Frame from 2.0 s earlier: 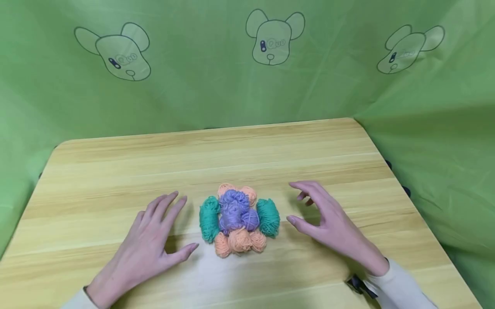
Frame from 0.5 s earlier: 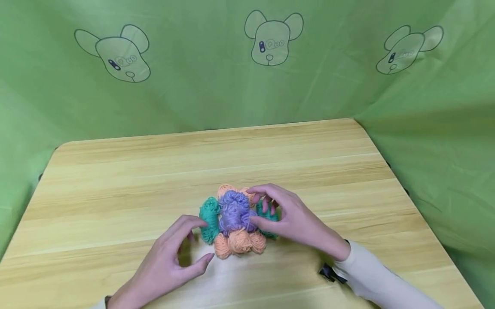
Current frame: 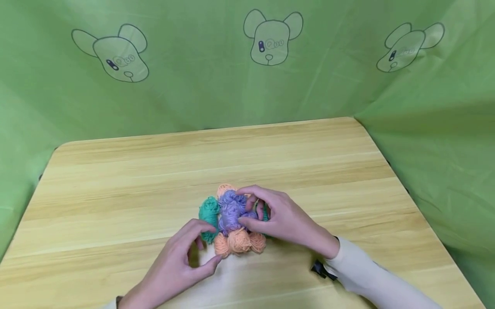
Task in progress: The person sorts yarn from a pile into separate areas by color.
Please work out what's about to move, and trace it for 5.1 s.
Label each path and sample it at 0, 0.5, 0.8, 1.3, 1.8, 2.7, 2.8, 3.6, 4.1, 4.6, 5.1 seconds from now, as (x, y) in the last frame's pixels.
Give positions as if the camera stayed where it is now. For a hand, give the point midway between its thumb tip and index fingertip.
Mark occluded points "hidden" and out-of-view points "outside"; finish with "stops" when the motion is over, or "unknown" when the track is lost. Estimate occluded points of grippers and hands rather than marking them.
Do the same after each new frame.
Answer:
small purple yarn ball: (231, 214) (231, 214) (231, 214) (232, 214) (234, 213) (240, 207) (241, 205) (261, 194) (279, 187) (293, 186) (305, 187)
left hand: (233, 244) (238, 243) (240, 244) (244, 244) (246, 242) (249, 236) (248, 237) (251, 237) stops
right hand: (250, 207) (243, 212) (241, 213) (243, 215) (247, 214) (254, 207) (256, 206) (277, 195) (295, 187) (309, 186) (322, 187)

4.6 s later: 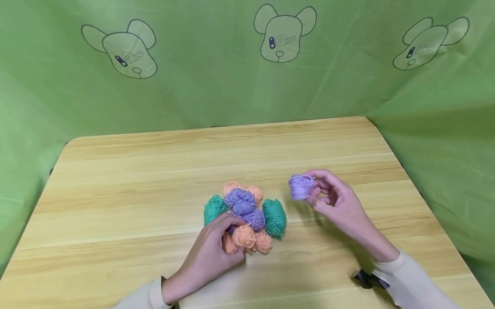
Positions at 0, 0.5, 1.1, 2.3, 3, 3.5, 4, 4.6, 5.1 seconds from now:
small purple yarn ball: (301, 187) (313, 189) (324, 190) (336, 190) (341, 191) (342, 192) (344, 194) stops
small peach yarn ball: (244, 236) (246, 233) (234, 220) (185, 198) (156, 194) (142, 197) (135, 202) (135, 206) (136, 208)
left hand: (257, 238) (258, 235) (246, 220) (199, 199) (170, 195) (155, 197) (147, 201) (148, 207) (148, 209)
right hand: (317, 188) (331, 189) (340, 190) (352, 189) (356, 189) (356, 189) (358, 191) (362, 194) (363, 192)

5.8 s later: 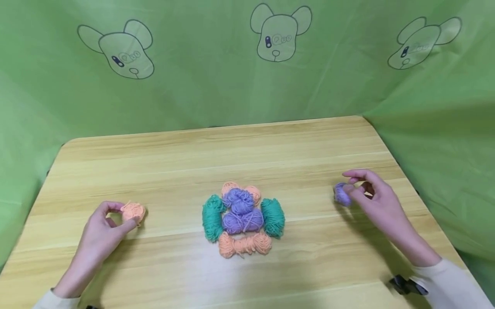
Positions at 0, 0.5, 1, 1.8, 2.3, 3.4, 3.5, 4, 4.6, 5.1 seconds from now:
left hand: (147, 213) (148, 213) (149, 211) (151, 207) (163, 211) (189, 224) (192, 225) (213, 233) (234, 241) (241, 242)
right hand: (355, 181) (333, 181) (314, 178) (290, 182) (279, 185) (261, 193) (261, 193) (258, 198) (254, 201) (257, 203)

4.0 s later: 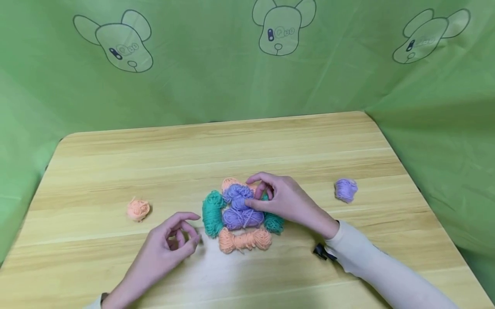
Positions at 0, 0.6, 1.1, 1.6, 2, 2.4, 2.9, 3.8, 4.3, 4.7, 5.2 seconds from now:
twisted purple yarn bundle: (238, 196) (239, 196) (239, 197) (239, 196) (242, 194) (246, 190) (253, 186) (274, 178) (287, 176) (298, 174) (312, 174)
long peach yarn skein: (245, 240) (245, 240) (245, 240) (246, 242) (247, 245) (247, 250) stops
left hand: (213, 229) (234, 237) (241, 239) (244, 242) (241, 249) (240, 252) (239, 253) stops
right hand: (258, 194) (254, 197) (257, 199) (260, 197) (264, 195) (266, 191) (275, 188) (295, 180) (307, 179) (317, 178) (331, 177)

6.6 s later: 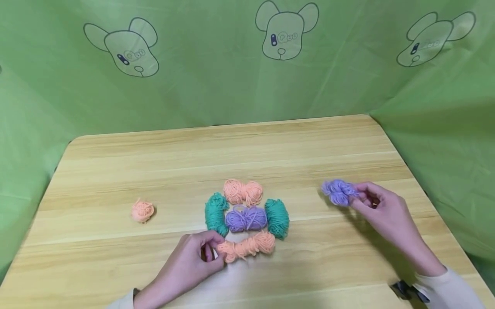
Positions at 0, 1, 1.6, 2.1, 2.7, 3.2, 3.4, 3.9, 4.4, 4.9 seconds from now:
long peach yarn skein: (246, 246) (238, 229) (211, 203) (198, 188) (183, 184) (172, 185) (168, 184) (161, 185) (157, 191) (154, 199)
left hand: (238, 251) (232, 235) (211, 217) (197, 207) (186, 203) (177, 201) (174, 202) (167, 203) (166, 208) (168, 215)
right hand: (360, 195) (362, 199) (361, 200) (360, 195) (357, 186) (336, 180) (326, 179) (306, 186) (285, 203) (271, 213)

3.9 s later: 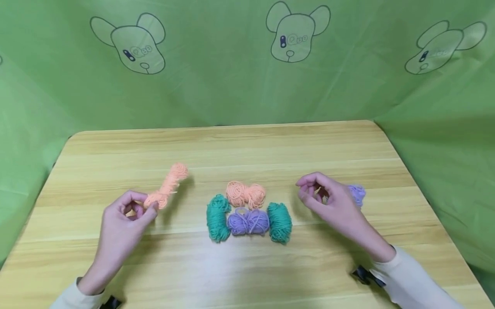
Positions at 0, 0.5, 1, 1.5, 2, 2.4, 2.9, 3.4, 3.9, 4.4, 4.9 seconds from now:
long peach yarn skein: (167, 186) (163, 192) (160, 201) (160, 204) (163, 200) stops
tied purple yarn skein: (248, 222) (248, 222) (248, 222) (248, 222) (248, 222) (250, 223) (250, 224) (254, 219) (261, 213) (272, 203) (291, 197)
left hand: (169, 203) (167, 208) (169, 215) (166, 219) (163, 224) (164, 225) (162, 218) (179, 213) (189, 203) (203, 197) (215, 192)
right hand: (310, 190) (289, 207) (274, 217) (269, 222) (269, 222) (271, 221) (272, 220) (278, 216) (286, 210) (298, 202) (317, 198)

